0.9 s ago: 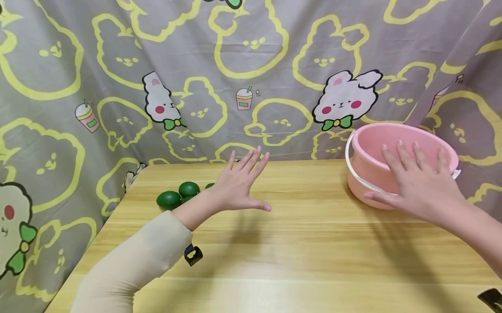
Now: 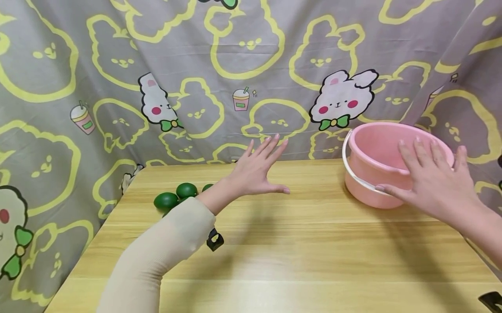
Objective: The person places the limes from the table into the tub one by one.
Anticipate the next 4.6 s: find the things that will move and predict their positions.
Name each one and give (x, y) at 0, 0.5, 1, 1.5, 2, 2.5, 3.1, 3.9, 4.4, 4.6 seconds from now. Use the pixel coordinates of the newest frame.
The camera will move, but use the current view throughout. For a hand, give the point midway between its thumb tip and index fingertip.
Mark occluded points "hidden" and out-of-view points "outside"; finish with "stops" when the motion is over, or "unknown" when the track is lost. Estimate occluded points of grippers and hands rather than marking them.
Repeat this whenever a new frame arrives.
pink plastic bucket with white handle: (395, 163) (395, 163) (395, 163) (395, 163) (395, 163) (395, 163) (395, 163) (392, 159) (384, 161) (383, 161)
right hand: (394, 163) (403, 163) (414, 162) (424, 165) (425, 168) (427, 169) (422, 172) (430, 180) (424, 179) (423, 179)

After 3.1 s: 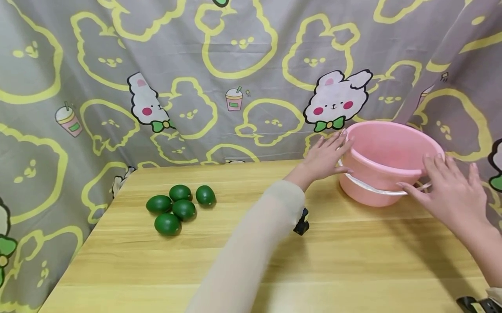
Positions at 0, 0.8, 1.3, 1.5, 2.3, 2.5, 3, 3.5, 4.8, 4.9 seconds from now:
pink plastic bucket with white handle: (390, 162) (387, 160) (379, 163) (379, 164) (373, 167) (370, 168) (362, 169) (353, 169) (338, 170) (337, 171)
left hand: (357, 154) (359, 154) (352, 159) (350, 160) (340, 160) (339, 161) (333, 165) (325, 166) (308, 171) (307, 171)
right hand: (415, 171) (423, 179) (416, 178) (416, 178) (415, 179) (414, 179) (405, 180) (395, 179) (376, 180) (376, 180)

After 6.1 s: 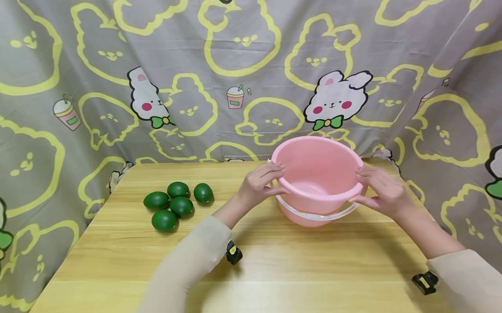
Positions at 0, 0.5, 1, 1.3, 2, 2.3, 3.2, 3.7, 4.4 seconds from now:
pink plastic bucket with white handle: (317, 180) (308, 182) (299, 185) (295, 186) (292, 190) (288, 192) (281, 194) (279, 196) (278, 196)
left hand: (289, 183) (279, 187) (270, 191) (266, 193) (259, 200) (254, 200) (248, 203) (245, 206) (237, 209)
right hand: (359, 191) (349, 194) (340, 196) (335, 197) (331, 202) (326, 205) (321, 207) (318, 211) (316, 211)

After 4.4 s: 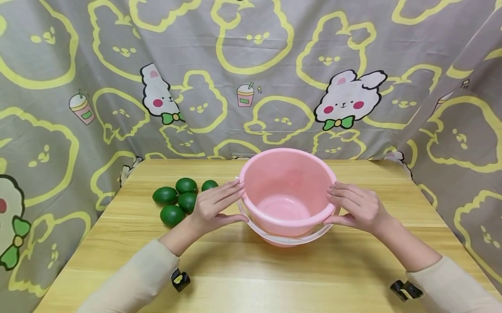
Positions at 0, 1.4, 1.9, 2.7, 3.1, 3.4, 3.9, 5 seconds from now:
left hand: (246, 207) (201, 209) (185, 204) (177, 206) (178, 209) (178, 212) (178, 214) (177, 218)

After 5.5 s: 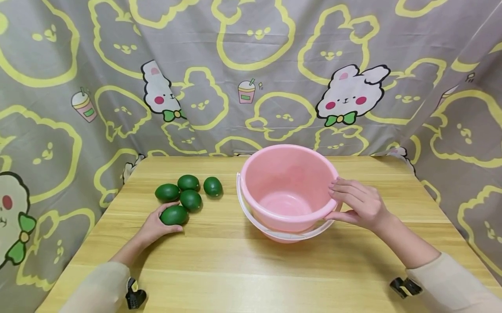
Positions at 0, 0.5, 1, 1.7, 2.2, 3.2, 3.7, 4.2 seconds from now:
green lime: (174, 216) (173, 213) (179, 214) (193, 212) (205, 212) (220, 179) (235, 172) (254, 170)
left hand: (179, 216) (179, 214) (185, 215) (200, 215) (213, 213) (230, 180) (246, 172) (262, 170)

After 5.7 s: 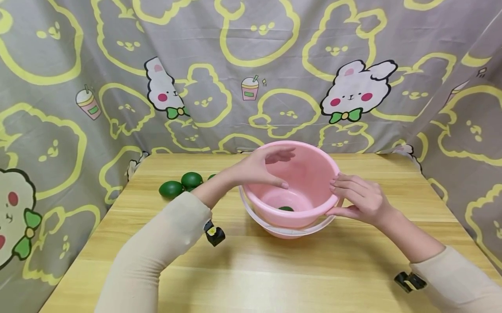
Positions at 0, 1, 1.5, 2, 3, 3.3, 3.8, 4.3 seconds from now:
left hand: (293, 167) (256, 146) (236, 144) (216, 148) (198, 169) (198, 179) (202, 188) (199, 190)

